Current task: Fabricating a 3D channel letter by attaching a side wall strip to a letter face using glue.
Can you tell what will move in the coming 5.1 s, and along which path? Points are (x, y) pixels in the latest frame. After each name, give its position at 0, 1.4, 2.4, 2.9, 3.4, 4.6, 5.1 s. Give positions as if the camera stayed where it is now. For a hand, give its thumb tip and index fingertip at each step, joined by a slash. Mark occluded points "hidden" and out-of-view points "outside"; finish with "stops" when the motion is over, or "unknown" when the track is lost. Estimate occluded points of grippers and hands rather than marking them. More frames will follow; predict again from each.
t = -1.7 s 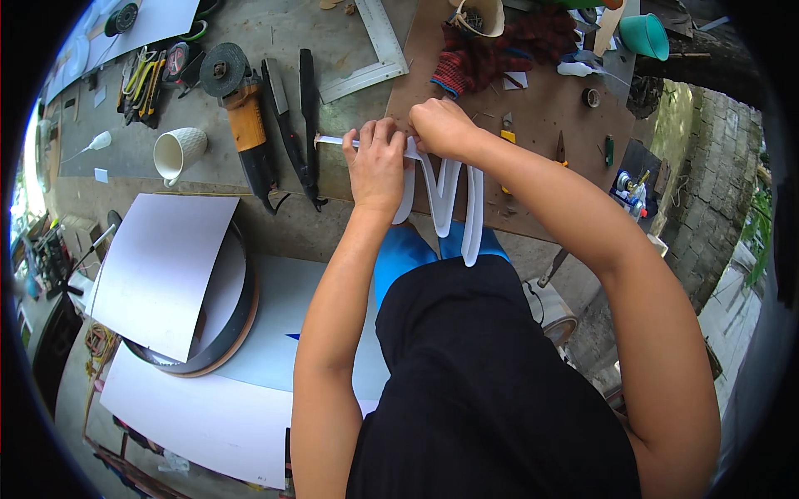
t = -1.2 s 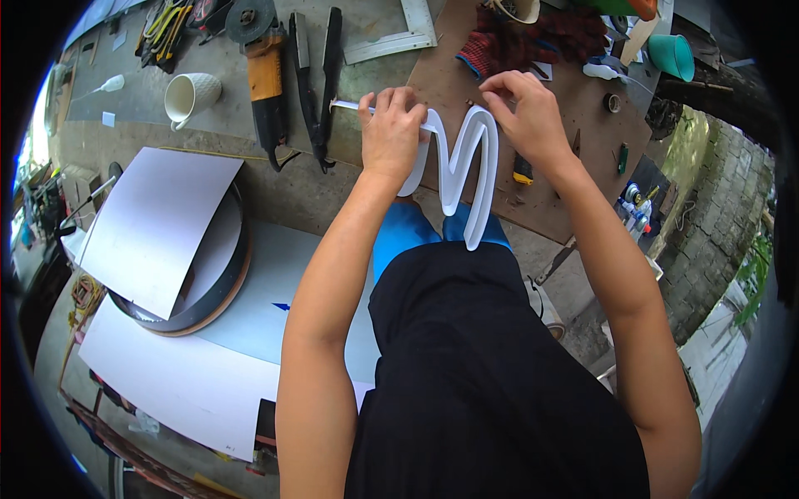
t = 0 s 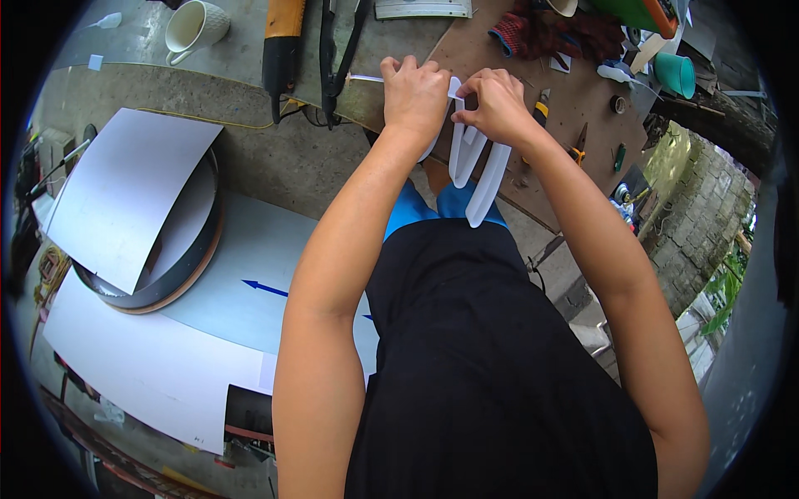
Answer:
thin white side wall strip: (376, 79) (364, 83) (353, 94) (417, 100) (418, 100) (408, 105) (421, 105)
yellow and black utility knife: (541, 112) (541, 112) (541, 112) (541, 112) (541, 112) (550, 89) (483, 78)
left hand: (439, 95)/(441, 85) (438, 92)/(434, 88) (430, 100)/(429, 94) (427, 102)/(428, 95) (425, 104)/(422, 98) (425, 111)/(416, 104) (432, 112)/(423, 103)
right hand: (459, 119)/(464, 95) (455, 115)/(461, 91) (450, 123)/(457, 99) (446, 124)/(453, 99) (548, 124)/(554, 118) (544, 113)/(539, 90) (487, 93)/(484, 80)

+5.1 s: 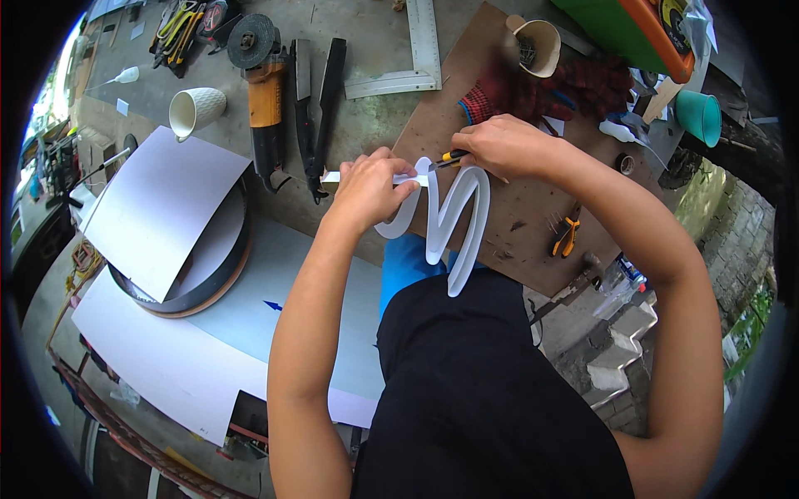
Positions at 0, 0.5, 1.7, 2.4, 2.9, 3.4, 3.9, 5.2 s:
white M-shaped channel letter: (441, 222) (439, 223) (438, 217) (441, 220) (444, 218) (443, 215) (437, 217) (457, 210)
thin white side wall strip: (402, 178) (406, 180) (333, 170) (344, 161) (431, 164) (426, 165) (419, 166) (426, 151)
yellow and black utility knife: (457, 155) (457, 159) (536, 182) (534, 204) stops
left hand: (411, 187)/(406, 174) (413, 187)/(409, 175) (414, 172)/(408, 162) (427, 167)/(421, 154) (427, 165)/(422, 153) (417, 164)/(417, 152) (410, 165)/(414, 156) (422, 148)/(420, 139)
right hand: (468, 165)/(467, 150) (475, 162)/(463, 148) (531, 186)/(538, 176) (450, 179)/(453, 166) (444, 179)/(441, 160) (440, 179)/(440, 159) (434, 179)/(433, 161) (491, 238)/(508, 222)

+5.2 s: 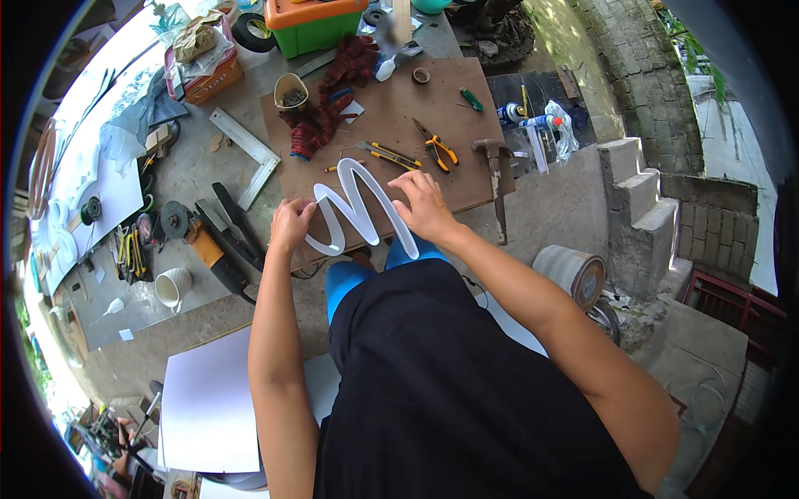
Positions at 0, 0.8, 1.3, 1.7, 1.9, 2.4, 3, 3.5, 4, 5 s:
thin white side wall strip: (315, 202) (289, 224) stops
left hand: (312, 204)/(310, 202) (311, 322)/(296, 315) (317, 326)/(308, 321) (321, 331)/(312, 325) (321, 330)/(312, 325) (321, 332)/(312, 327) (322, 335)/(312, 330) (319, 335)/(311, 330) (341, 306)/(331, 303) (316, 310)/(302, 309)
right hand: (396, 205)/(392, 186) (524, 148)/(532, 142) (521, 145)/(524, 143) (520, 147)/(522, 145) (520, 148)/(522, 146) (521, 147)/(525, 144) (520, 148)/(523, 146) (517, 144)/(524, 139) (520, 134)/(526, 129) (454, 197)/(451, 193)

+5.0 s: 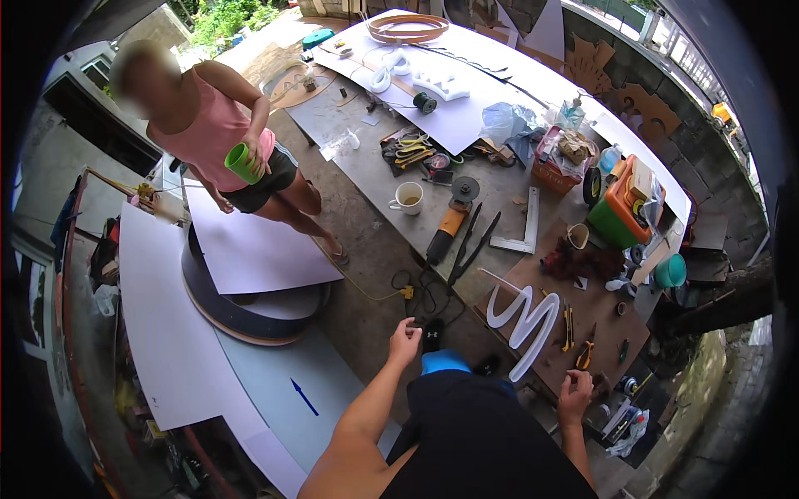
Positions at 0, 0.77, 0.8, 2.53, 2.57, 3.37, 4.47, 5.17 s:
white textured mug: (408, 198) (408, 198) (408, 198) (424, 233) (424, 236) (585, 399) hidden hidden
left hand: (420, 328)/(413, 317) (417, 247)/(398, 233) (412, 250)/(397, 238) (447, 258)/(413, 209) (447, 262)/(412, 211) (579, 409)/(623, 323) outside/(644, 455) unknown
right hand: (567, 379)/(570, 375) (511, 400)/(514, 399) (511, 396)/(514, 394) (498, 395)/(503, 385) (500, 396)/(504, 385) (482, 377)/(488, 368) (484, 387)/(487, 377) (491, 385)/(495, 375)

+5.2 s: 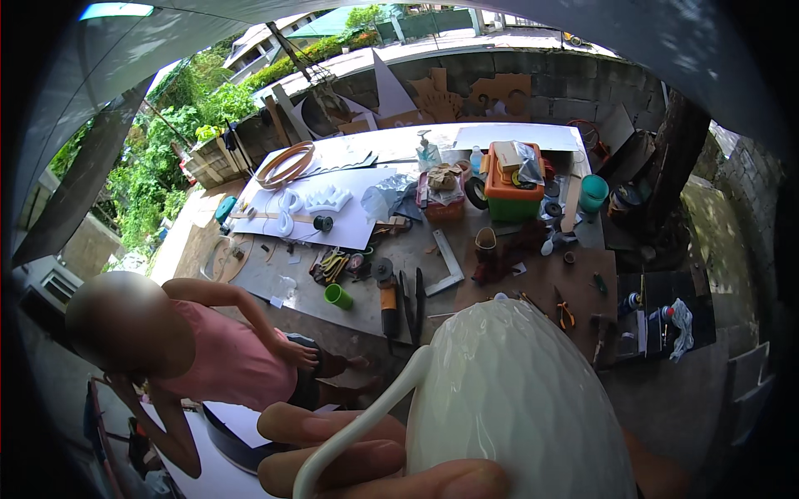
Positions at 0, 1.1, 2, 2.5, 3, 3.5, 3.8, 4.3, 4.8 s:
white textured mug: (512, 405) outside (295, 384) (343, 337) (310, 316) (309, 293) stops
right hand: (503, 395)/(502, 385) (507, 394)/(504, 385) (517, 397)/(513, 389) (519, 390)/(516, 380) (522, 402)/(523, 394) (512, 402)/(517, 395) (512, 396)/(516, 391) (511, 389)/(511, 381) (526, 366)/(522, 358)

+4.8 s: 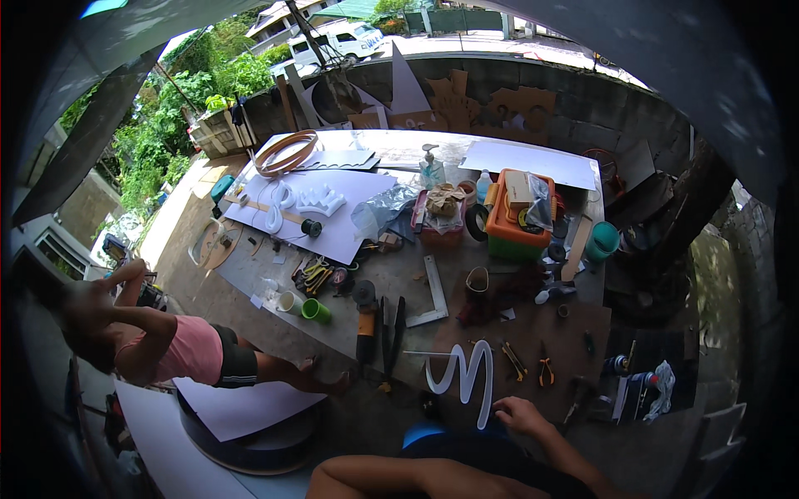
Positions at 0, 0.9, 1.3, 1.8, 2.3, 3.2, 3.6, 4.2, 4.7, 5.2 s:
thin white side wall strip: (427, 353) (427, 353) (427, 353) (427, 353) (427, 353) (427, 353) (427, 353) (429, 353) (467, 354) (467, 354)
left hand: outside outside outside outside (477, 457)/(475, 443) (447, 424)/(442, 413) (431, 374)/(428, 359) (440, 365)/(439, 353) (410, 368)/(419, 344) (376, 438)/(370, 420)
right hand: (496, 415)/(495, 405) (485, 404)/(484, 395) (474, 424)/(475, 417) (495, 419)/(495, 410) (622, 383)/(627, 380) (630, 390)/(638, 385) (587, 378)/(593, 372) (620, 386)/(624, 384) (650, 426)/(652, 426) (629, 364)/(629, 363)

